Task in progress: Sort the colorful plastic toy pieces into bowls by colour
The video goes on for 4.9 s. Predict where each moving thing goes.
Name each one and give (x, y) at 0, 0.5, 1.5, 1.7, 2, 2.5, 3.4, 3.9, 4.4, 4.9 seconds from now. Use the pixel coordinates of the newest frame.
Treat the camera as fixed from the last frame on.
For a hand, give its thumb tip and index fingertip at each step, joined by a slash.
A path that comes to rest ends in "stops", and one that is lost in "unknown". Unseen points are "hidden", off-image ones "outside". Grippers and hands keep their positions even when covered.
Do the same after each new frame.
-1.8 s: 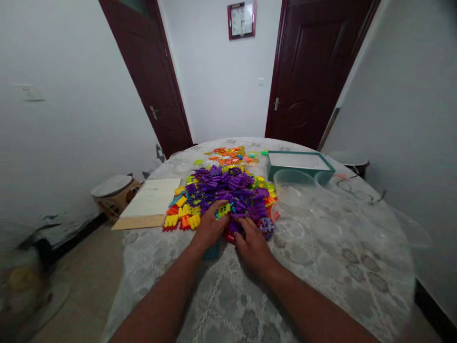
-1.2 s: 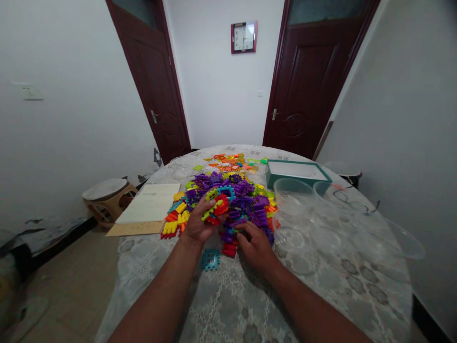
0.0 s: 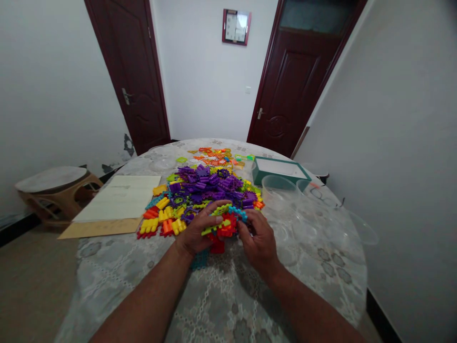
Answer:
light blue square frame piece: (239, 213) (270, 201) (310, 228) (318, 234) stops
small grey gear piece: hidden hidden hidden hidden (235, 213) (241, 211) (253, 159) (243, 166) stops
teal gear piece: hidden hidden hidden hidden hidden hidden hidden hidden (233, 215) (279, 216)
red gear ring: (228, 224) (220, 215) (222, 219) (221, 219) (220, 224) (219, 215) (217, 215) (214, 214) (219, 217) (221, 210)
lime green toothed piece: (214, 225) (210, 218) (211, 220) (210, 221) (209, 223) (209, 218) (208, 217) (206, 217) (210, 219) (209, 213)
left hand: (222, 219)/(228, 203) (216, 211)/(219, 197) (217, 213)/(220, 194) (216, 214)/(220, 196) (216, 216)/(221, 198) (215, 210)/(221, 200) (214, 211)/(218, 200) (212, 209)/(216, 200) (216, 212)/(223, 202) (216, 207)/(219, 198)
right hand: (241, 223)/(238, 218) (276, 205)/(280, 194) (333, 214)/(327, 206) (280, 218)/(272, 206) (238, 220)/(231, 214) (244, 215)/(243, 213) (256, 160)/(255, 155) (239, 208)/(231, 202) (240, 214)/(236, 213) (287, 218)/(283, 215)

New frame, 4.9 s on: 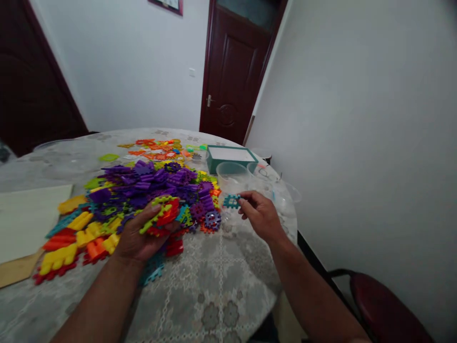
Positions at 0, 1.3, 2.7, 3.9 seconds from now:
teal gear piece: (231, 201) (273, 202) stops
red gear ring: (169, 211) (171, 225) (231, 216) (231, 216)
orange ridged block: hidden (176, 228) (182, 222) (261, 200)
lime green toothed piece: (155, 218) (162, 225) (166, 222) (173, 222)
left hand: (164, 209)/(167, 198) (173, 214)/(176, 206) (177, 212)/(180, 207) (181, 214)/(183, 209)
right hand: (240, 201)/(237, 199) (191, 226)/(177, 215) (200, 223)/(190, 215) (219, 203)/(213, 194)

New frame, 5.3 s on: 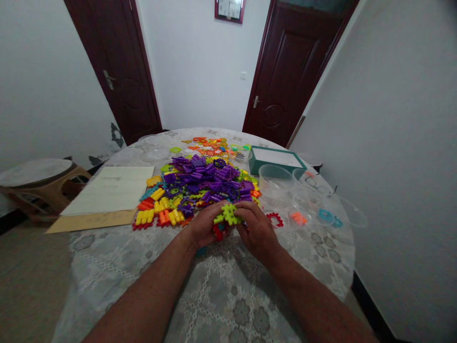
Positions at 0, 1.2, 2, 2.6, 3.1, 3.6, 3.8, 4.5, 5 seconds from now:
lime green toothed piece: (228, 214) (314, 178) (304, 193) stops
red toothed frame piece: (218, 231) (220, 215) (229, 208) (265, 194) (276, 222) stops
light blue toothed ring: hidden hidden (223, 209) (226, 207) (229, 210) (237, 209) (262, 195) (300, 207) (326, 216)
small yellow gear piece: hidden (215, 217) (218, 211) (220, 211) (225, 215) (225, 217) (225, 213) (219, 203) (230, 207)
left hand: (229, 202)/(230, 210) (221, 211)/(223, 196) (221, 200)/(225, 197) (222, 199)/(227, 200) (227, 201)/(231, 202) (228, 203)/(234, 202) (227, 199)/(230, 204) (224, 199)/(228, 192) (231, 207)/(233, 194)
right hand: (239, 219)/(231, 214) (321, 177)/(318, 176) (235, 217)/(231, 204) (272, 199)/(267, 191) (236, 223)/(225, 215) (248, 214)/(244, 212) (272, 199)/(272, 191) (360, 197)/(359, 189) (259, 209)/(252, 201)

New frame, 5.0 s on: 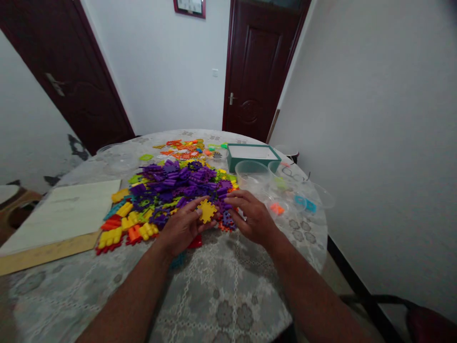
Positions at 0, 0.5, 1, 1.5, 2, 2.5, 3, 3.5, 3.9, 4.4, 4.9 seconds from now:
small yellow gear piece: (207, 211) (229, 200) (249, 185) stops
left hand: (205, 211)/(208, 197) (196, 205)/(209, 205) (142, 195)/(162, 198) (143, 196)/(157, 198) (122, 217)/(114, 209) (147, 224)/(132, 213) (164, 236)/(147, 220) (171, 246)/(157, 224) (171, 245)/(165, 225) (172, 246)/(175, 221) (157, 226)/(152, 213)
right hand: (231, 210)/(223, 203) (231, 208)/(228, 208) (255, 176)/(253, 171) (181, 271)/(167, 265) (182, 273)/(171, 269) (184, 270)/(174, 263) (180, 270)/(171, 256) (183, 267)/(170, 257) (185, 266)/(171, 256) (186, 261)/(174, 255) (189, 256)/(176, 254)

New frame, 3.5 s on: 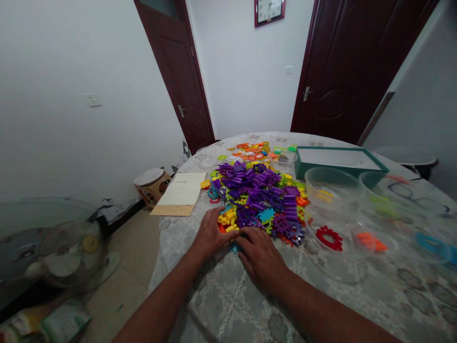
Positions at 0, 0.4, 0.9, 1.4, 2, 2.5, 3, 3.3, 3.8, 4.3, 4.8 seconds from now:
yellow ridged block: hidden hidden hidden hidden (247, 195) (264, 213) (294, 197) (336, 183) (316, 188) stops
yellow ridged block: hidden hidden hidden hidden (245, 183) (261, 201) (261, 199) (268, 203) (273, 209) (281, 208) (324, 189)
yellow ridged block: hidden hidden hidden hidden hidden (255, 203) (255, 199) (260, 203) (263, 208) (264, 210) (265, 210)
teal gear ring: hidden hidden hidden hidden (235, 180) (255, 193) (250, 191) (257, 192) (259, 198) stops
orange ridged block: hidden hidden hidden hidden (239, 206) (251, 222) (246, 217) (249, 220) (250, 224) stops
left hand: (235, 231)/(226, 209) (235, 230)/(232, 212) (235, 231)/(239, 211) (226, 211)/(224, 200) (246, 189)/(240, 177) (261, 207)/(259, 195) (253, 199)/(253, 196) (258, 203)/(258, 201) (262, 207)/(263, 203) stops
right hand: (243, 253)/(234, 240) (244, 253)/(234, 240) (246, 250)/(237, 240) (248, 247)/(238, 240) (259, 233)/(249, 226) (267, 223)/(262, 221) (302, 202)/(299, 200) (351, 192)/(344, 180) (279, 218)/(276, 204) (289, 215)/(285, 205) (351, 187)/(354, 179)

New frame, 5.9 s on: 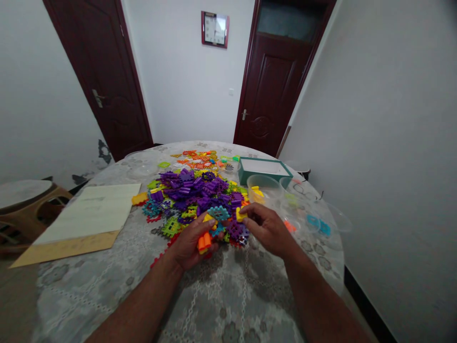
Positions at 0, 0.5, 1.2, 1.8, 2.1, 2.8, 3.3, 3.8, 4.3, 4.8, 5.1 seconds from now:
yellow ridged block: (241, 214) (256, 195) stops
teal gear ring: (218, 214) (220, 216) (242, 204) (328, 227) stops
yellow ridged block: (209, 220) (212, 222) (211, 222) (213, 223) (215, 226) (254, 204) (260, 198) stops
light blue square frame piece: (218, 230) (219, 231) (222, 224) (218, 228) (222, 230) (217, 232) (218, 229) (217, 234) (251, 217) (267, 204) (297, 190)
orange ridged block: (204, 242) (206, 244) (205, 242) (203, 243) (203, 250) (204, 252) (203, 250) (203, 252) (203, 243) (201, 239) (201, 237)
left hand: (217, 222)/(216, 217) (219, 224)/(219, 219) (221, 224)/(222, 214) (215, 221)/(222, 214) (220, 234)/(226, 217) (222, 237)/(228, 221) (220, 236)/(227, 217) (220, 237)/(230, 221) (215, 223)/(220, 220) (214, 216)/(210, 224) (214, 217)/(209, 222)
right hand: (244, 219)/(240, 216) (260, 203)/(254, 197) (253, 207)/(247, 200) (308, 196)/(303, 185) (234, 232)/(221, 216) (258, 209)/(254, 204) (265, 203)/(259, 197) (224, 245)/(218, 241) (257, 212)/(252, 208) (272, 198)/(270, 201) (305, 190)/(302, 189)

